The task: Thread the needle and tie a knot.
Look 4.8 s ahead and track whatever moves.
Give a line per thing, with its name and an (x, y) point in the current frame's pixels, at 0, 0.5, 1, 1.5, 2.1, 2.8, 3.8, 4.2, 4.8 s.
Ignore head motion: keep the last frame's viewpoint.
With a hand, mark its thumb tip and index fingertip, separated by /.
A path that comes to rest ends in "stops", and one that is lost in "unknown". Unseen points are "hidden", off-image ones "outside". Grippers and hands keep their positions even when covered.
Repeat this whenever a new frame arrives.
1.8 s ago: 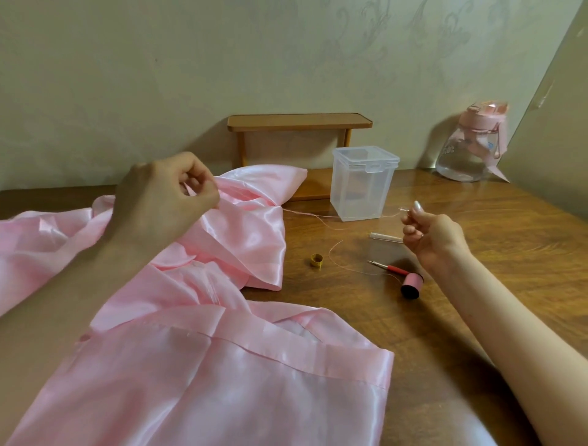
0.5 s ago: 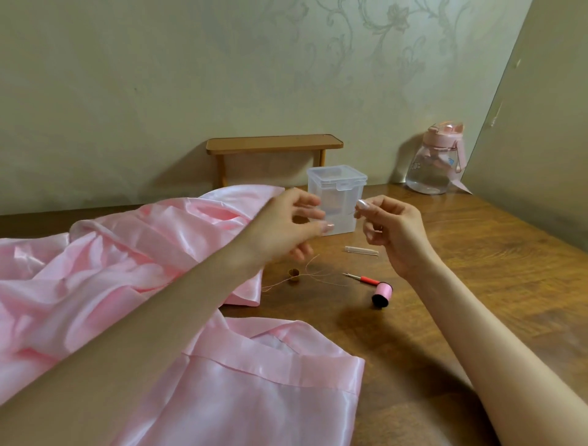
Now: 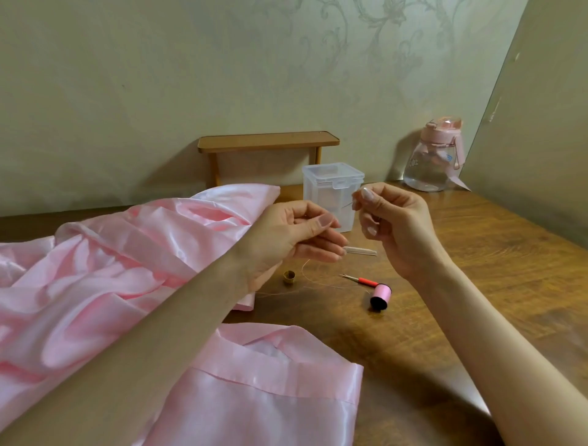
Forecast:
sewing needle: (350, 204) (346, 201) (353, 192) (360, 185) (385, 186) (398, 212) (356, 226) hidden hidden
length of pink thread: (308, 260) (320, 277) (311, 274) (305, 277) (323, 239) (312, 238) (317, 264) (312, 262) (318, 244)
left hand: (332, 222)/(341, 226) (340, 219)/(340, 226) (328, 216)/(347, 224) (329, 224)/(336, 240) (308, 250)/(317, 266) (247, 277)/(284, 252) (349, 296)/(359, 238) (449, 207)/(523, 200) unknown
right hand: (361, 192)/(354, 200) (363, 192)/(353, 204) (369, 188)/(354, 190) (377, 177)/(356, 177) (394, 173)/(385, 177) (408, 202)/(400, 204) (363, 227)/(361, 220) (345, 223)/(346, 222) (339, 227)/(336, 223)

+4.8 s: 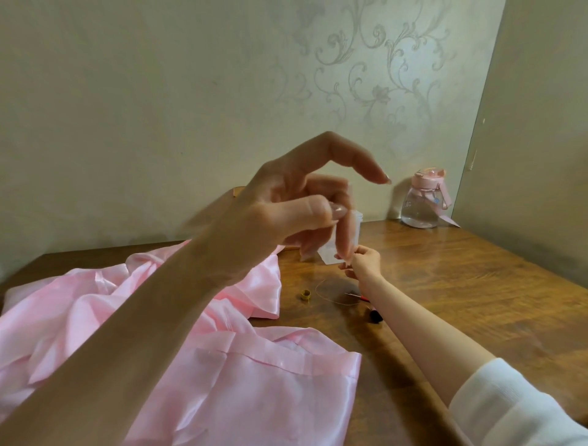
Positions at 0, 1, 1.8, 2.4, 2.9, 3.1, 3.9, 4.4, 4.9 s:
pink satin fabric: (202, 336) (202, 336) (202, 336) (202, 336) (202, 336) (202, 336) (202, 336) (202, 336) (188, 356)
sewing needle: hidden (333, 256) (335, 251) (342, 250) (346, 239) (342, 216) (314, 189) (386, 149) hidden
length of pink thread: (326, 262) (318, 253) (325, 241) (320, 215) (326, 302) (316, 304) (293, 260) (303, 308) hidden
left hand: (335, 216)/(379, 188) (317, 207)/(356, 195) (340, 187)/(378, 164) (295, 181)/(327, 161) (266, 268)/(285, 264) (268, 280)/(290, 275) (289, 250)/(296, 239) (252, 276)/(257, 277) (246, 305)/(240, 303)
right hand: (344, 256)/(341, 253) (332, 251)/(334, 254) (335, 250)/(336, 255) (340, 251)/(342, 255) (346, 242)/(346, 243) (344, 224)/(340, 220) (305, 205)/(306, 205) (385, 154)/(389, 150) (275, 337)/(279, 332)

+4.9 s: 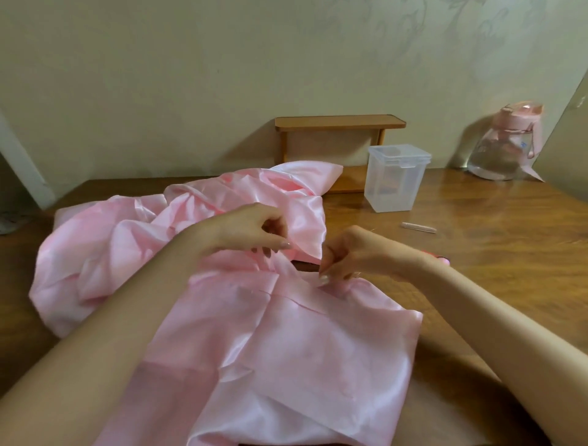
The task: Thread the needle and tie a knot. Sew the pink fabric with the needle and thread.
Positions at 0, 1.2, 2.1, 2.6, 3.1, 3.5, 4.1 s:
pink satin fabric: (225, 290) (238, 293) (252, 283) (253, 279) (262, 293) (254, 293) (259, 288)
left hand: (290, 247)/(284, 245) (313, 287)/(300, 291) (296, 230)/(296, 234) (293, 219)/(279, 233) (312, 268)/(301, 258) (311, 305)/(298, 285) (289, 294)/(294, 292)
right hand: (321, 284)/(327, 279) (373, 250)/(376, 248) (362, 230)/(362, 228) (400, 297)/(408, 290) (347, 278)/(348, 257) (358, 306)/(345, 290) (376, 304)/(369, 298)

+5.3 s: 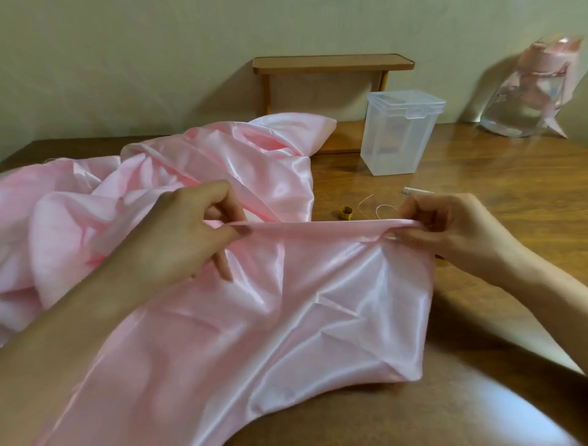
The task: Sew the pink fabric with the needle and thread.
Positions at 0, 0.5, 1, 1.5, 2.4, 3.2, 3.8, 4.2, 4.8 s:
pink satin fabric: (221, 280) (221, 277) (218, 272) (215, 267) (249, 272) (255, 267) (251, 266) (244, 265) (245, 265)
length of pink thread: (384, 207) (384, 207) (384, 207) (384, 207) (384, 207) (384, 207) (392, 244) (398, 243) (398, 243)
left hand: (248, 228)/(239, 230) (236, 194)/(246, 197) unknown
right hand: (386, 234)/(394, 236) (384, 260)/(389, 260) unknown

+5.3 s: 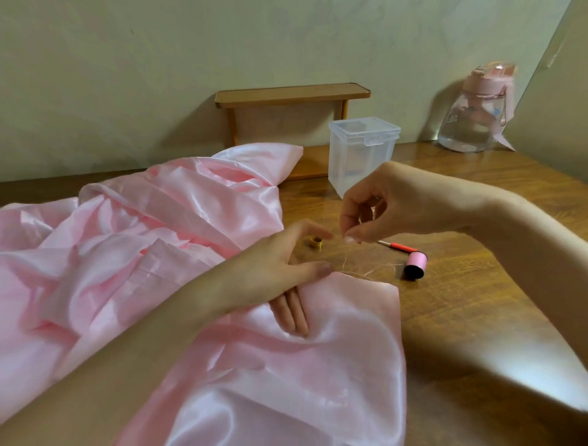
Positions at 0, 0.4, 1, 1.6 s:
sewing needle: (344, 241) (337, 240) (350, 221) (374, 234)
length of pink thread: (367, 269) (368, 265) (372, 269) (384, 275)
left hand: (336, 268)/(337, 244) (334, 259)/(337, 275) (324, 255)/(320, 277) (332, 282)/(314, 285)
right hand: (341, 242)/(344, 241) (335, 241)/(337, 239) (339, 228)/(344, 220) (365, 238)/(372, 239)

